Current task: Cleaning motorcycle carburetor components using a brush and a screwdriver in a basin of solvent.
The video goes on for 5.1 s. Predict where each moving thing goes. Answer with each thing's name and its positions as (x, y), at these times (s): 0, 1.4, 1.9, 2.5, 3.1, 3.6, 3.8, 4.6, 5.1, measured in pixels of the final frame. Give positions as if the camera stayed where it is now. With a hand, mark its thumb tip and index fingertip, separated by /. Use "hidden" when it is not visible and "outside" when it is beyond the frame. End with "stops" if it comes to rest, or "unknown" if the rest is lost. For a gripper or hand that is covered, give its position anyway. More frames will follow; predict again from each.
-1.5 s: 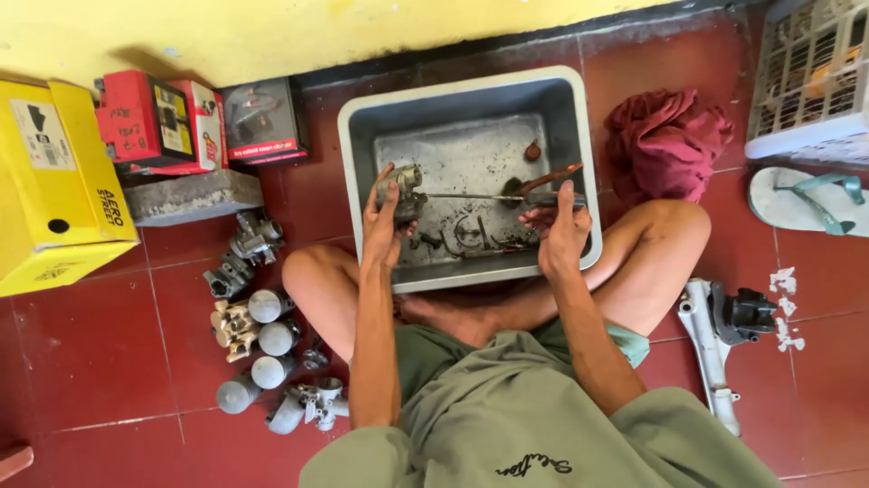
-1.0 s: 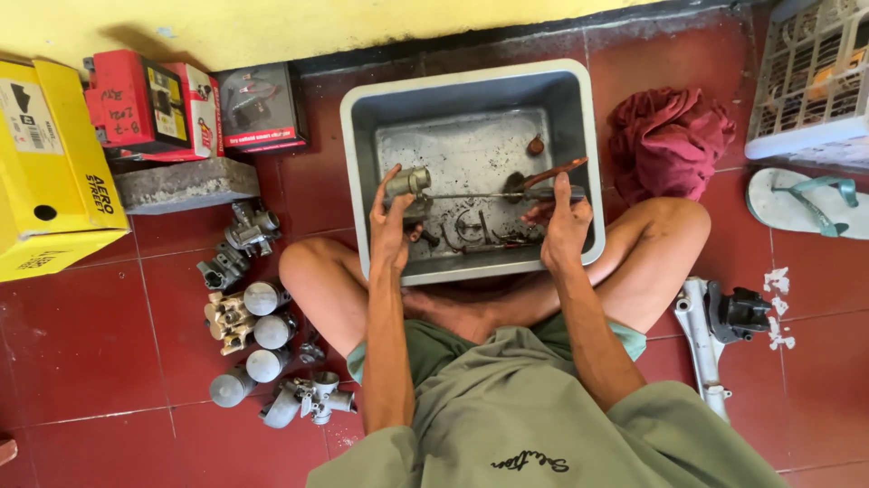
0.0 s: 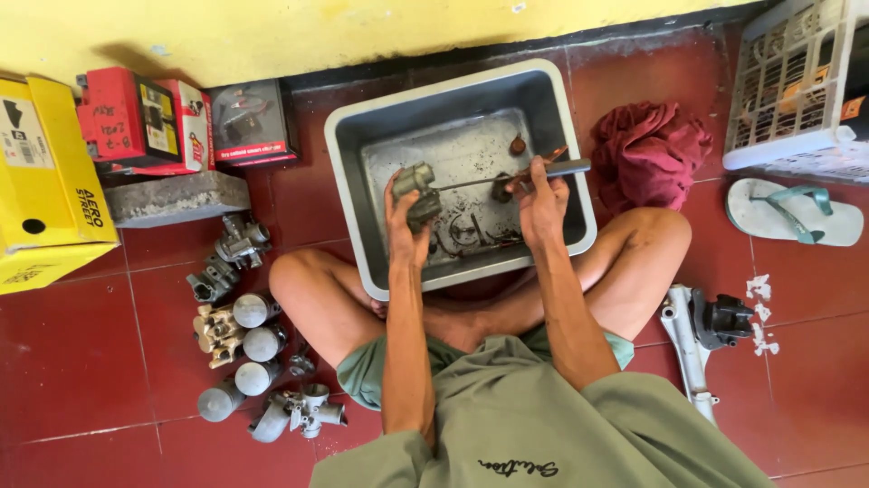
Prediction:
long black-handled screwdriver: (516, 176) (515, 163) (514, 164) (518, 142) (520, 148) (521, 158) stops
left hand: (416, 187)/(402, 169) (415, 194)/(408, 175) (413, 196)/(401, 176) (423, 194)/(406, 178) (419, 199)/(399, 183) stops
right hand: (534, 159)/(531, 164) (511, 164)/(508, 161) (508, 163)/(506, 163) (523, 140)/(512, 135) (525, 141)/(540, 117) (561, 135)/(552, 144) (560, 135)/(554, 141) (563, 136)/(542, 125) (572, 140)/(553, 118)

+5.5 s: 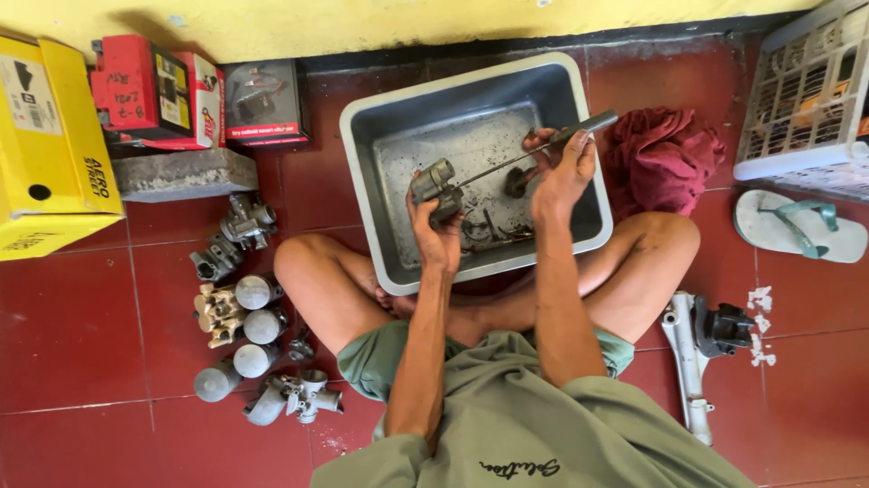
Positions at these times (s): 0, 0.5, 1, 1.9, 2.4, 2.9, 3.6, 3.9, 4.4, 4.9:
grey metal carburetor body: (437, 190) (421, 176) (410, 180) (415, 170) (414, 170) (412, 170) (409, 170) (409, 170) (406, 174) (415, 178)
long black-handled screwdriver: (538, 150) (516, 174) (508, 176) (514, 173) (510, 171) (504, 173) (502, 174) (503, 174) (505, 168) (512, 161)
left hand: (436, 197)/(416, 175) (419, 183)/(406, 153) (407, 186)/(394, 157) (412, 175)/(399, 168) (410, 175)/(394, 165) (407, 173)/(391, 166) (405, 175)/(388, 166) (405, 177)/(389, 167) (401, 180)/(387, 170) (410, 186)/(397, 182)
right hand: (585, 131)/(567, 131) (550, 174)/(574, 157) (559, 164)/(555, 159) (559, 162)/(562, 162) (557, 163)/(557, 160) (560, 158)/(549, 168) (554, 162)/(547, 166) (551, 168)/(550, 162) (522, 161)/(526, 150) (486, 162)/(489, 166)

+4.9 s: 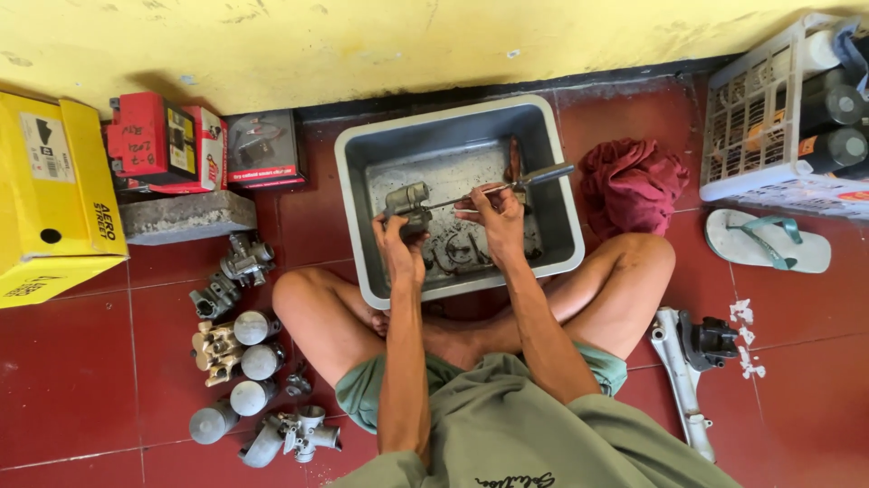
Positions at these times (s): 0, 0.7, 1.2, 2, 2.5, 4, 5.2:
right hand: (474, 190)/(476, 194) (474, 188)/(473, 190) (479, 191)/(483, 187) (479, 184)/(486, 187) (482, 194)/(489, 184) (482, 186)/(484, 190) (485, 182)/(491, 183)

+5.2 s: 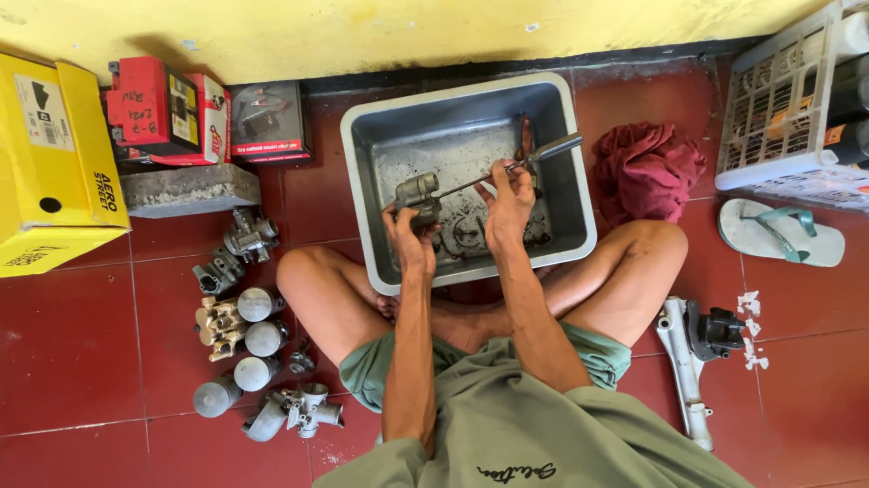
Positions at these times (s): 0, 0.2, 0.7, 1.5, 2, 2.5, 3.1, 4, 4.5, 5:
long black-handled screwdriver: (508, 168) (508, 170) (510, 173) (510, 173) (510, 169) (510, 166) (504, 168) (508, 168) (527, 166) (496, 186)
right hand: (498, 165)/(503, 166) (494, 169)/(498, 164) (498, 171)/(500, 171) (496, 171)/(500, 164) (494, 166)/(499, 168) (493, 170)/(502, 162) (492, 172)/(503, 158) (497, 166)/(494, 169) (517, 170)/(522, 154) (498, 197)/(495, 188)

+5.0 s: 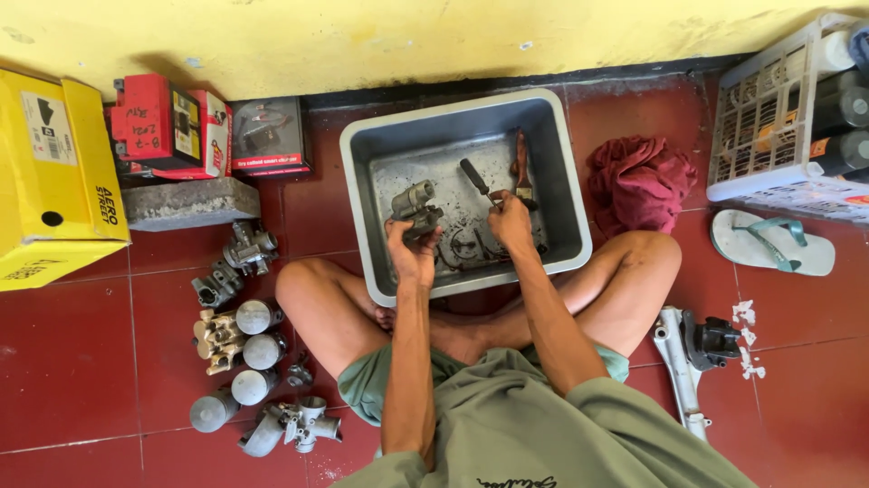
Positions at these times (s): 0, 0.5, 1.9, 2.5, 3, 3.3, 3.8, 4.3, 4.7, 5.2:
grey metal carburetor body: (417, 209) (422, 207) (420, 211) (433, 218) (424, 214) (427, 213) (432, 212) (429, 213) (438, 215) (437, 222)
long black-handled screwdriver: (493, 198) (500, 180) stops
brush with reddish-brown handle: (521, 171) (521, 171) (521, 171) (521, 171) (515, 172) (555, 157) (489, 245) (525, 210) (524, 222) (542, 206)
left hand: (411, 217)/(403, 216) (413, 221)/(412, 212) (405, 222)/(414, 213) (415, 230)/(428, 217) (411, 230)/(421, 220) (410, 223)/(422, 217) (420, 219)/(422, 220) (425, 222)/(416, 186) (425, 227)/(428, 193) (425, 229)/(431, 208)
right hand: (495, 209)/(492, 200) (444, 203)/(448, 211) (487, 192)/(477, 201) (518, 238)/(523, 238) (515, 194)/(528, 186) (509, 178)/(517, 170) (449, 240)/(440, 241) (481, 215)/(479, 204) (465, 229)/(468, 231) (488, 205)/(493, 211)

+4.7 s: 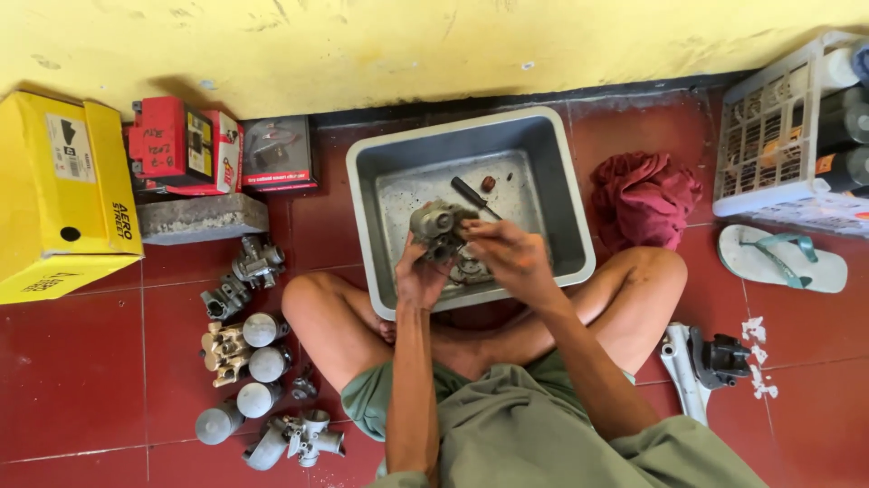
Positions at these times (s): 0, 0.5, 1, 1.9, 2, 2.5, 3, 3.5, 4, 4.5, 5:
grey metal carburetor body: (437, 229) (437, 235) (436, 221) (441, 219) (444, 222) (457, 204) (435, 205) (445, 211) (435, 229) (448, 230) (459, 230)
brush with reddish-brown handle: (497, 243) (513, 229) (525, 237) (471, 259) (482, 243) (488, 249) (498, 252) (484, 254) (553, 244) (533, 257) (550, 227)
left hand: (425, 241)/(428, 208) (425, 243)/(431, 222) (441, 236)/(416, 201) (446, 232)/(416, 191) (458, 231)/(423, 194) (449, 217)/(434, 184) (396, 213)/(414, 185) (419, 217)/(442, 189) (392, 234)/(433, 195) (418, 239)/(437, 194) (428, 228)/(446, 187)
right hand: (462, 243)/(465, 245) (485, 220)/(489, 226) (505, 233)/(507, 231) (459, 256)/(450, 250) (456, 243)/(450, 240) (508, 297)/(471, 244) (486, 259)/(481, 255) (494, 259)/(493, 251) (536, 236)/(540, 233) (522, 257)/(524, 255) (528, 221)/(538, 213)

